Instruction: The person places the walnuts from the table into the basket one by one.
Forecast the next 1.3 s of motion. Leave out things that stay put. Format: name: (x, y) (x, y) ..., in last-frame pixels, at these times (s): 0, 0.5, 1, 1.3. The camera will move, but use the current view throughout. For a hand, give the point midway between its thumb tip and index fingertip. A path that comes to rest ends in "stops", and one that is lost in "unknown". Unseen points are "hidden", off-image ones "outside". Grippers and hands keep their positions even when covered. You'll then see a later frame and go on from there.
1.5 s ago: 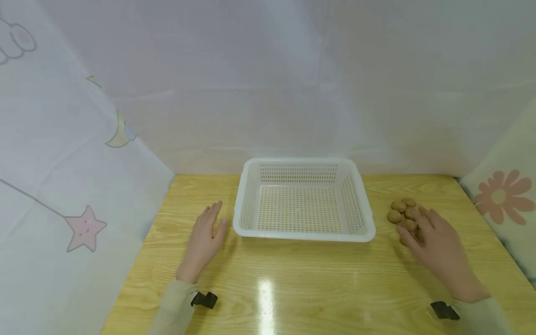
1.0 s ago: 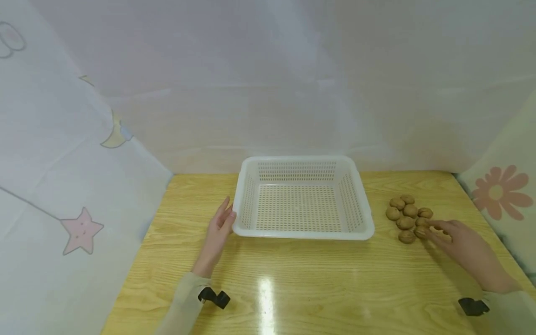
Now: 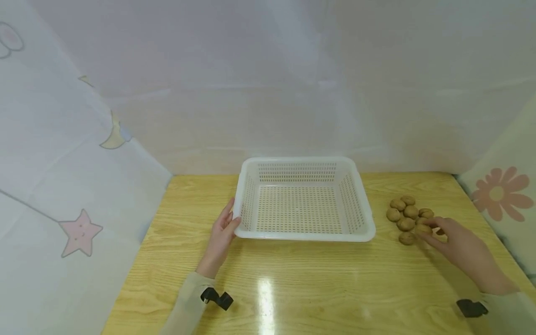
brown walnut: (422, 230) (398, 210) (354, 188) (325, 175)
right hand: (428, 233) (405, 212) (358, 189) (328, 177)

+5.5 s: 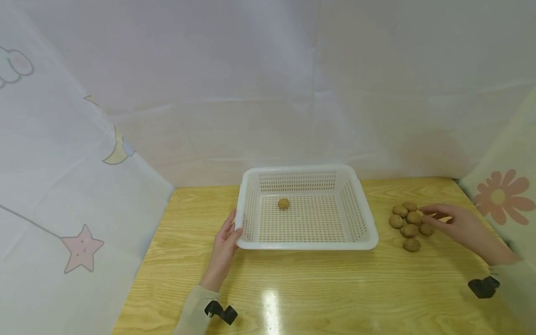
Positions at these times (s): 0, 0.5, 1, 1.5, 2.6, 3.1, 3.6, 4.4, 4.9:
brown walnut: (429, 218) (428, 219) (428, 217) (427, 211) (356, 186) (318, 181) (300, 190) (295, 205) (297, 208)
right hand: (429, 217) (439, 219) (436, 216) (434, 211) (361, 187) (321, 183) (302, 192) (298, 202) (305, 196)

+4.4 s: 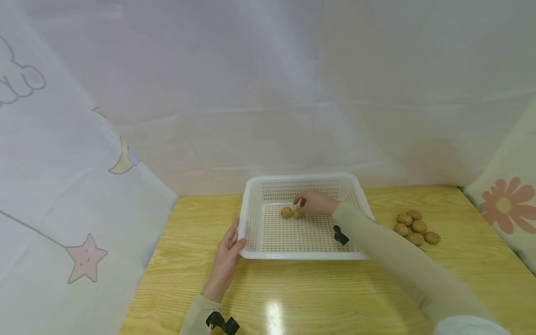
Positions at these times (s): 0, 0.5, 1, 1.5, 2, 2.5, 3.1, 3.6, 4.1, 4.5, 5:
brown walnut: (432, 238) (432, 238) (432, 238) (432, 238) (432, 238) (432, 238) (432, 237) (431, 238) (419, 228) (401, 220) (371, 203)
right hand: (301, 210) (308, 204) (329, 200) (366, 205) (399, 215) (427, 229) (441, 239) (439, 239) (429, 231) (411, 222) (378, 205)

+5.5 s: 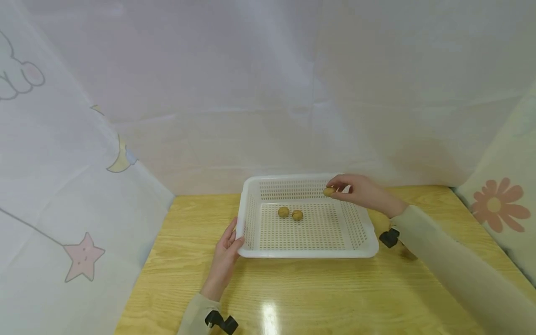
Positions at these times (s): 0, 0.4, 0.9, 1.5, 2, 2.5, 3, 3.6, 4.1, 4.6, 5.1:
brown walnut: (329, 192) (309, 189) (301, 204) (297, 209) stops
brown walnut: (408, 238) (408, 238) (408, 238) (408, 238) (408, 238) (408, 238) (408, 238) (408, 238) (408, 238) (411, 236) (401, 221)
right hand: (336, 194) (314, 192) (304, 206) (303, 210) (313, 206) (338, 205) (376, 211) (409, 232) (415, 238) (418, 236) (408, 224)

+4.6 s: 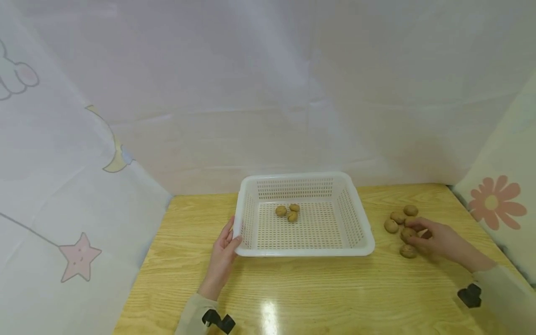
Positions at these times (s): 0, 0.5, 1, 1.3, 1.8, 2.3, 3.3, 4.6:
brown walnut: (408, 234) (397, 220) (366, 198) (340, 189) (306, 186) (302, 201) stops
right hand: (414, 235) (405, 222) (372, 200) (346, 191) (311, 188) (306, 202) (311, 200) (386, 209)

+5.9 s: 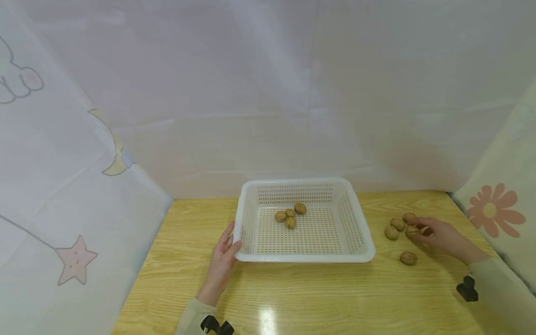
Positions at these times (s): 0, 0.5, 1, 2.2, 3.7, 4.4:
brown walnut: (411, 230) (409, 228) (398, 222) (321, 199) (302, 219) (302, 219)
right hand: (417, 232) (415, 229) (405, 223) (324, 202) (312, 211) (349, 207)

